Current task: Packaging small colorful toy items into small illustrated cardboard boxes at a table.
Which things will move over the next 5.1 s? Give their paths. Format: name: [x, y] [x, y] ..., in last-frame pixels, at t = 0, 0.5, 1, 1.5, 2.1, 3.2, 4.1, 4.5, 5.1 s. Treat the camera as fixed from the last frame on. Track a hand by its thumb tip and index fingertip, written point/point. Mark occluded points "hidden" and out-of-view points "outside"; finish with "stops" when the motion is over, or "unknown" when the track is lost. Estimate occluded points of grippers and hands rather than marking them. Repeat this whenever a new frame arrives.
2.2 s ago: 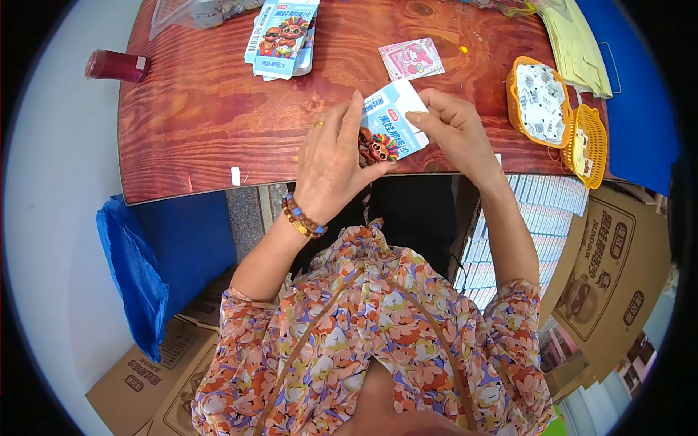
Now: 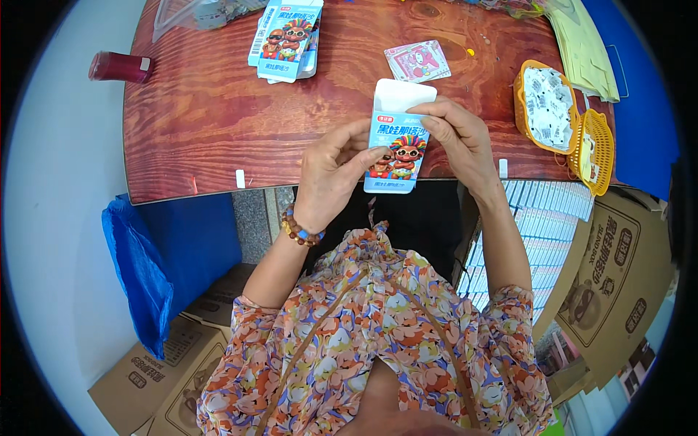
blue illustrated cardboard box: [397, 142] [400, 152] [406, 174] [410, 181] [410, 183] [435, 105] [353, 118] [373, 105] [384, 94]
pink cartoon card packet: [418, 62] [418, 62] [418, 62] [418, 62] [418, 62] [418, 62] [421, 58] [417, 100] hidden
left hand: [384, 153]/[378, 121] [385, 162]/[382, 117] [394, 177]/[395, 130] [399, 181]/[392, 133] [402, 182]/[403, 131] [366, 138]/[340, 88] [376, 148]/[335, 96] [378, 136]/[350, 75] [382, 126]/[348, 66]
right hand: [423, 123]/[412, 116] [425, 131]/[422, 119] [431, 135]/[416, 131] [430, 146]/[415, 135] [432, 163]/[420, 140] [448, 104]/[435, 93] [444, 49]/[443, 43] [445, 75]/[443, 72] [427, 87]/[422, 70]

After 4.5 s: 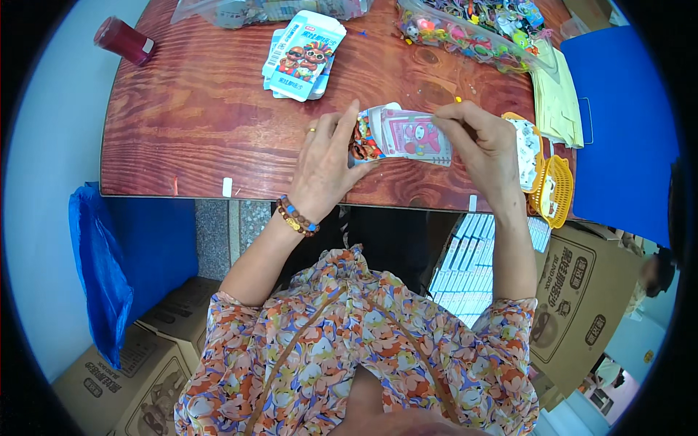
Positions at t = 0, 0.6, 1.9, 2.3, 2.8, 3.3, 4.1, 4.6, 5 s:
blue illustrated cardboard box: [369, 135] [380, 127] [411, 94] [408, 99] [397, 94] [408, 82] stops
pale purple ring toy: hidden hidden [481, 56] [433, 92] [420, 88] [430, 68] [423, 75] hidden hidden
left hand: [367, 164]/[355, 104] [371, 156]/[354, 96] [401, 125]/[386, 64] [398, 127]/[385, 71] [393, 121]/[376, 68] [415, 112]/[389, 58] [405, 113]/[388, 58] [405, 111]/[383, 58] [412, 112]/[387, 60]
right hand: [442, 119]/[440, 116] [423, 127]/[421, 112] [497, 46]/[494, 53] [451, 87]/[442, 88] [435, 81]/[420, 66] [447, 89]/[440, 62] [438, 75]/[424, 50] [424, 69]/[420, 40] [499, 28]/[493, 22]

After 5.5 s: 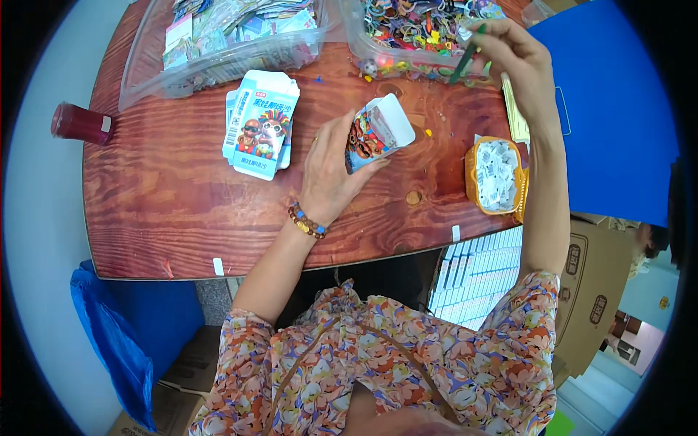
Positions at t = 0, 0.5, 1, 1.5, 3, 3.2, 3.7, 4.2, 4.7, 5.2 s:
blue illustrated cardboard box: [376, 134] [389, 181] [397, 192] [410, 208] [432, 205] [416, 202] [420, 203] [419, 203] [415, 206] [408, 182]
dark green stick toy: [467, 56] [409, 170] hidden hidden hidden hidden hidden hidden hidden hidden
small white sachet: hidden hidden hidden [499, 177] [450, 186] hidden hidden hidden hidden hidden
small pale yellow slip: hidden hidden hidden hidden hidden hidden [524, 185] [538, 193] hidden hidden
left hand: [380, 163]/[350, 112] [404, 215]/[378, 153] [403, 220]/[380, 168] [404, 231]/[393, 180] [425, 228]/[423, 178] [414, 227]/[403, 175] [415, 228]/[408, 175] [414, 227]/[407, 174] [414, 226]/[407, 176] [404, 209]/[382, 161]
right hand: [476, 43]/[466, 35] [424, 177]/[411, 166] [440, 213]/[420, 199] [495, 177]/[497, 170] [449, 202]/[446, 194] [514, 180]/[510, 166] [521, 194]/[525, 194] [542, 191]/[540, 189] [441, 193]/[442, 188] [413, 203]/[422, 180]

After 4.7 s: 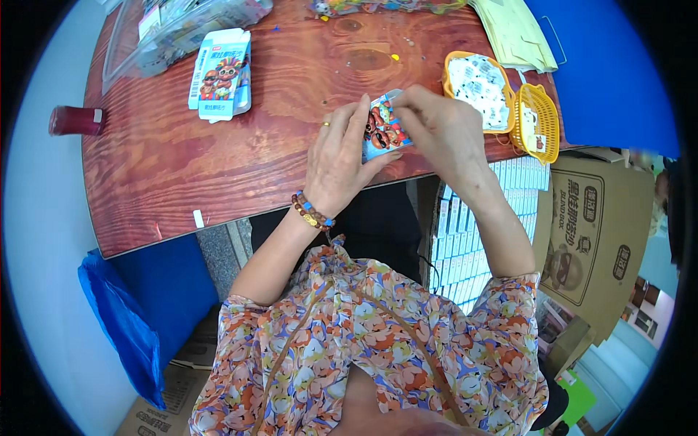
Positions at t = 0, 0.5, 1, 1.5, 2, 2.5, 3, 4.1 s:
blue illustrated cardboard box: [384, 126] [370, 101] [360, 130] [345, 138] [346, 150] [344, 159] [346, 167] [348, 185]
left hand: [389, 152]/[365, 94] [375, 135]/[336, 83] [347, 135]/[327, 102] [330, 150]/[312, 108] [329, 158]/[328, 121] [332, 162]/[330, 136] [336, 165]/[329, 138] [330, 167]/[333, 141]
right hand: [407, 106]/[407, 101] [379, 123]/[383, 95] [380, 127]/[372, 106] [368, 133]/[363, 117] [366, 139]/[356, 111] [366, 150]/[360, 137] [366, 141]/[352, 133] [367, 174]/[364, 161]

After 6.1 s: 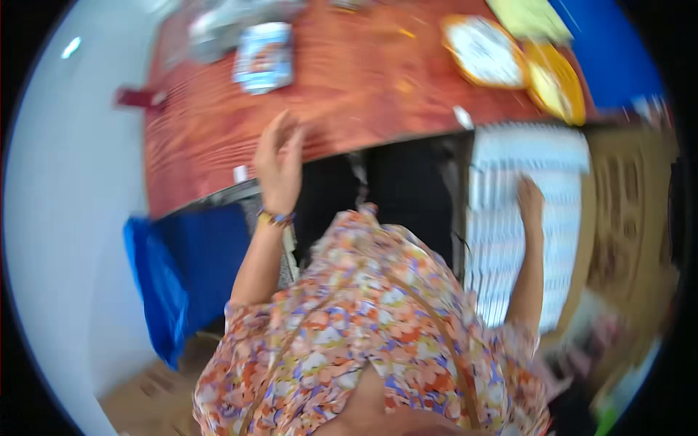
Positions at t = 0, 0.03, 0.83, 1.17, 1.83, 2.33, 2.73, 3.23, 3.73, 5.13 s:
blue illustrated cardboard box: [264, 58] [264, 58] [255, 56] [299, 91] [294, 78] [300, 74] [299, 79] [303, 85] [312, 93] [327, 100]
left hand: [296, 133]/[286, 113] [285, 123]/[269, 105] [280, 87]/[218, 58] [312, 132]/[262, 77] [314, 110]/[271, 75] [305, 81]/[292, 70] [294, 88]/[275, 63] [302, 96]/[291, 67] [311, 96]/[294, 66] [325, 95]/[322, 70]
right hand: [514, 186]/[514, 181] [517, 184]/[518, 179] [434, 96]/[427, 81] [320, 69]/[317, 65] [311, 58]/[309, 52] [323, 67]/[315, 51] [322, 60]/[314, 55] [318, 45]/[314, 43] [322, 55]/[313, 57] [344, 72]/[329, 59]

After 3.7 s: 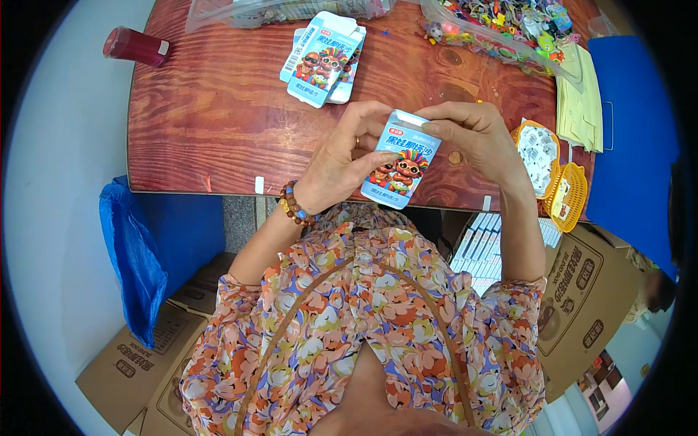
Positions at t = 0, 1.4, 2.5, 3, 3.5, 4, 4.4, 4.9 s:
blue illustrated cardboard box: [400, 160] [404, 162] [322, 80] [325, 76] [366, 75] [388, 76] [402, 67] [432, 86]
pale blue cartoon card packet: hidden hidden hidden outside [398, 36] [409, 51] hidden hidden
left hand: [394, 157]/[388, 110] [401, 152]/[407, 121] [362, 128]/[314, 68] [353, 118]/[312, 64] [381, 106]/[342, 45] [401, 107]/[360, 44] [397, 102]/[366, 38] [413, 126]/[404, 62]
right hand: [428, 126]/[414, 116] [431, 142]/[422, 119] outside outside [427, 35]/[434, 26] [439, 55]/[447, 53] [459, 64]/[460, 51] [466, 21]/[464, 15]

